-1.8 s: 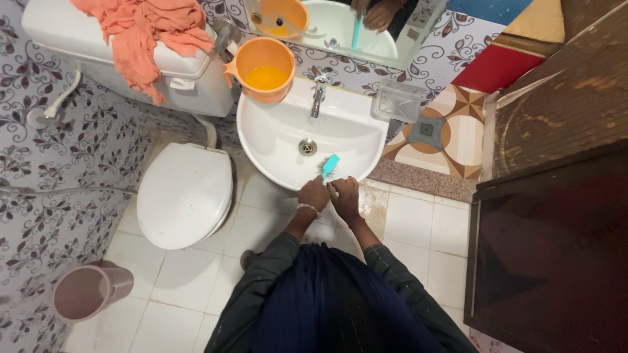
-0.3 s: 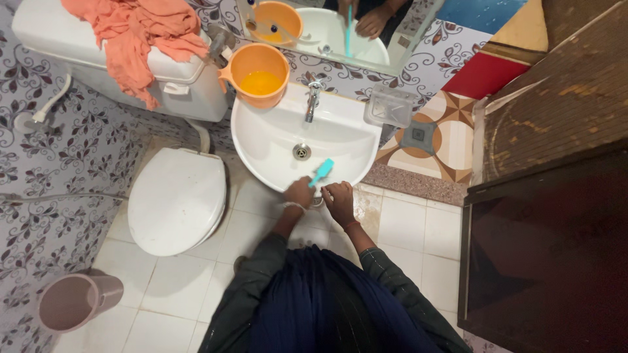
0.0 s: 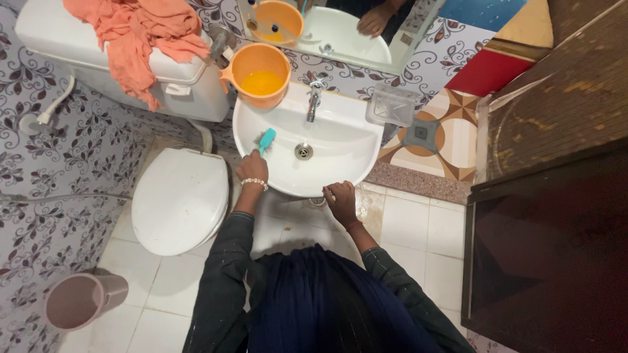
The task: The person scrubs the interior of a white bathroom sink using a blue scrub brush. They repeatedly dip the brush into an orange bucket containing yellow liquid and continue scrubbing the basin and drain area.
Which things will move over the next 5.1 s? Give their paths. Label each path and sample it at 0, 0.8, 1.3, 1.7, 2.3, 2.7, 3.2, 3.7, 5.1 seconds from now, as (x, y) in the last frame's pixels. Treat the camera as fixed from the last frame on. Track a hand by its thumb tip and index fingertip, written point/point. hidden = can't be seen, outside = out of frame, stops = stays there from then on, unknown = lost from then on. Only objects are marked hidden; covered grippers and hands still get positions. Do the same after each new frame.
turquoise scrub brush: (266, 141) (266, 148) (273, 156) (319, 175) (282, 160) (281, 157) (323, 175) (287, 164) (268, 152)
left hand: (258, 159)/(259, 159) (262, 165)/(261, 163) (268, 166)/(268, 164) (305, 187)/(302, 181) (273, 172)/(272, 168) (274, 173)/(275, 170) (308, 191)/(307, 186) (276, 174)/(277, 170) (262, 169)/(262, 163)

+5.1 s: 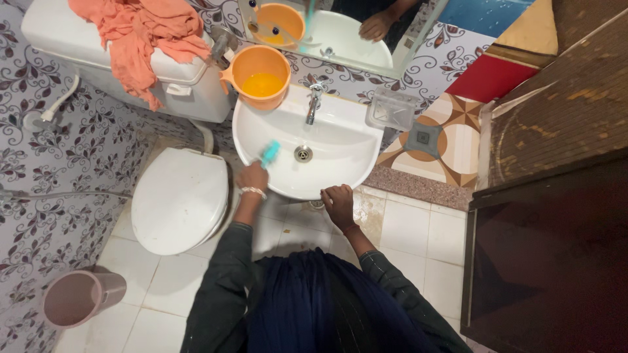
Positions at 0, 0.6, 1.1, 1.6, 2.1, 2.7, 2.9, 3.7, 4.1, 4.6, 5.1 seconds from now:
turquoise scrub brush: (269, 154) (262, 139) (314, 175) (325, 178) (268, 146) (262, 144) (285, 163) (310, 176) (266, 150) (327, 175) (285, 162)
left hand: (263, 170)/(263, 165) (253, 160)/(255, 159) (302, 189)/(301, 185) (311, 188)/(310, 183) (262, 165)/(263, 163) (255, 162)/(256, 162) (276, 172)/(276, 170) (297, 186)/(294, 179) (260, 168)/(261, 165) (313, 193)/(309, 187) (275, 174)/(273, 168)

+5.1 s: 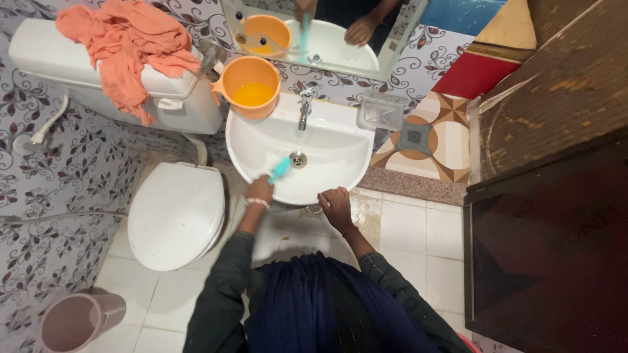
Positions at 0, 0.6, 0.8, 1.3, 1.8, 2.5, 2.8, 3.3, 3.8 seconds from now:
turquoise scrub brush: (281, 170) (256, 150) (319, 186) (255, 155) (278, 171) (280, 172) (263, 162) (267, 165) (318, 186)
left hand: (271, 182)/(269, 176) (254, 172)/(250, 168) (302, 202)/(297, 194) (250, 174)/(247, 168) (271, 186)/(272, 181) (274, 187)/(273, 182) (258, 178)/(256, 175) (263, 182)/(261, 176) (303, 201)/(300, 195)

